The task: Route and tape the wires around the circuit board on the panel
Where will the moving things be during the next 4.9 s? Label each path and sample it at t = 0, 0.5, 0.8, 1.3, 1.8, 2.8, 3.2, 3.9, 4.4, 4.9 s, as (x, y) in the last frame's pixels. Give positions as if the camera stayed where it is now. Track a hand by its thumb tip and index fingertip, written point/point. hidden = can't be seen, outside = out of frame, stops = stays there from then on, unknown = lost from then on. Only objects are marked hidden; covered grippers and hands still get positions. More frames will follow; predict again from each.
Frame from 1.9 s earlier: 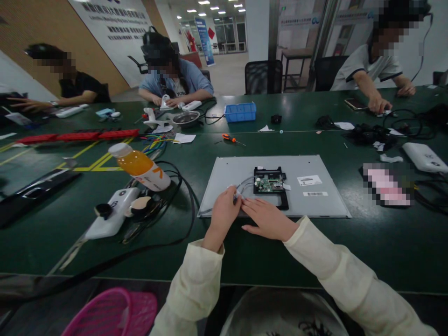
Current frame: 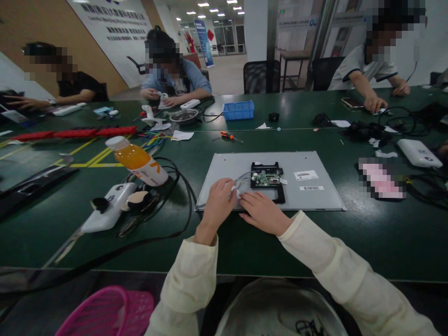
long white tape strip: (236, 191) (233, 185) (231, 182) (222, 182) stops
small white tape piece: (283, 181) (283, 181) (283, 181) (283, 181) (283, 179) (289, 170) hidden hidden (288, 161) (287, 160)
left hand: (234, 190)/(238, 185) (240, 200)/(242, 195) (232, 191)/(234, 191) (226, 188)/(225, 191) (226, 188)/(227, 189) (228, 189)/(229, 189) (230, 190)/(231, 191) (232, 191)/(233, 193) (232, 191)/(235, 192) (237, 190)/(240, 189)
right hand: (241, 215)/(237, 204) (250, 202)/(243, 199) (250, 204)/(244, 201) (292, 172)/(288, 169) (285, 184)/(285, 178) (287, 170)/(282, 167) (258, 172)/(253, 171) (283, 157)/(280, 145) (288, 163)/(283, 160) (265, 180)/(269, 163)

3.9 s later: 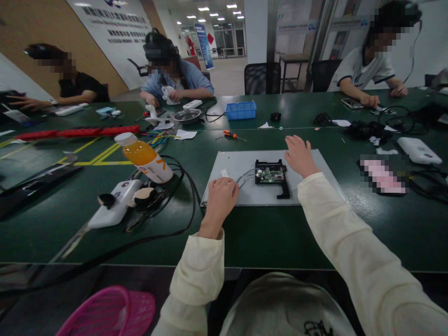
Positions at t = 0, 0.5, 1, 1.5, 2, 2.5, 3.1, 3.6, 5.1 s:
left hand: (237, 186)/(238, 187) (237, 186)/(240, 187) (242, 185)/(245, 184) (261, 164)/(259, 156) (263, 169)/(261, 160) stops
right hand: (286, 153)/(284, 141) (291, 159)/(286, 157) (270, 176)/(273, 159) (269, 176)/(273, 159) (282, 162)/(281, 155) (291, 157)/(291, 159) (268, 156)/(265, 157) (265, 161)/(262, 163) (265, 158)/(262, 160)

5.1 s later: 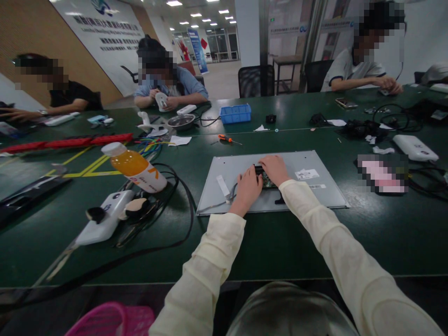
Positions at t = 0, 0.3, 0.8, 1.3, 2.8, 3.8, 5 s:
small white tape piece: hidden hidden hidden hidden (300, 174) (284, 180) (286, 179)
left hand: (260, 176)/(255, 166) (260, 176)/(256, 166) (260, 176)/(256, 166) (261, 175)/(256, 164) (271, 182)/(273, 175) (277, 186)/(281, 177) (276, 192)/(285, 182)
right hand: (262, 163)/(259, 164) (262, 162)/(259, 164) (261, 166)/(259, 167) (274, 164)/(270, 161) (306, 176)/(303, 172) (287, 178)/(287, 177) (288, 174)/(286, 175)

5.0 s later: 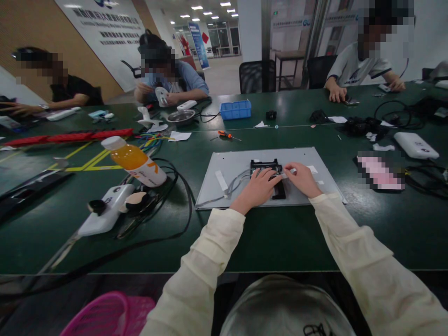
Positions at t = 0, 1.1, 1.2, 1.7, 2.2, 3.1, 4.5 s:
long white tape strip: (221, 180) (224, 184) (224, 184) (220, 164) (232, 180) (236, 186) (238, 188)
left hand: (274, 187)/(283, 178) (221, 174)/(221, 169) (220, 175)/(222, 171) (217, 164)/(222, 163) (224, 168)/(228, 167) (229, 179)/(233, 177) (236, 176)/(233, 178)
right hand: (286, 170)/(284, 171) (286, 170)/(283, 171) (286, 170)/(283, 172) (286, 169)/(281, 166) (262, 190)/(253, 180) (249, 213)/(241, 198) (251, 212)/(243, 200)

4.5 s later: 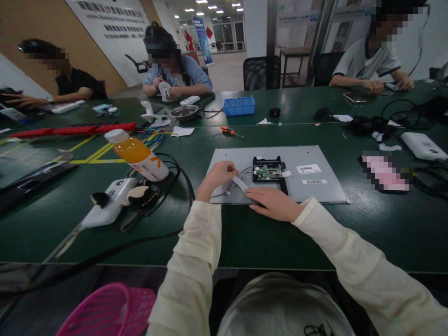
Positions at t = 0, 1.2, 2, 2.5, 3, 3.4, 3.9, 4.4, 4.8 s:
long white tape strip: (240, 184) (231, 174) (230, 169) (226, 173) stops
left hand: (238, 173)/(235, 175) (222, 166)/(227, 163) (235, 163)/(236, 157) (264, 173)/(264, 167) (269, 178)/(270, 171) (270, 179)/(271, 173) (270, 179)/(272, 173) (263, 174)/(265, 170) (259, 166)/(262, 163)
right hand: (252, 209)/(244, 197) (286, 168)/(280, 161) (291, 171)/(288, 166) (290, 173)/(286, 167) (290, 171)/(287, 166) (295, 169)/(291, 163) (299, 168)/(295, 164) (287, 170)/(283, 166) (278, 179)/(271, 174)

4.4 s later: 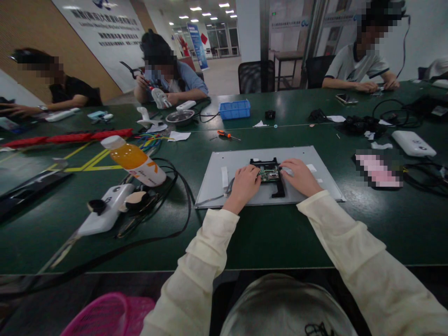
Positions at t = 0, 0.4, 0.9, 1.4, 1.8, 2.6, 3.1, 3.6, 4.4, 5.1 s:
left hand: (260, 176)/(262, 171) (256, 168)/(259, 165) (257, 159)/(258, 156) (253, 152)/(256, 151) (250, 141)/(253, 137) (260, 173)/(252, 164) (261, 174)/(253, 165) (261, 174)/(254, 165) stops
right hand: (284, 171)/(279, 167) (275, 180)/(268, 175) (273, 179)/(267, 174) (273, 178)/(266, 173) (273, 178)/(265, 173) (272, 179)/(267, 174) (273, 180)/(267, 176) (273, 180)/(267, 176) (266, 158)/(260, 151) (256, 158)/(255, 157)

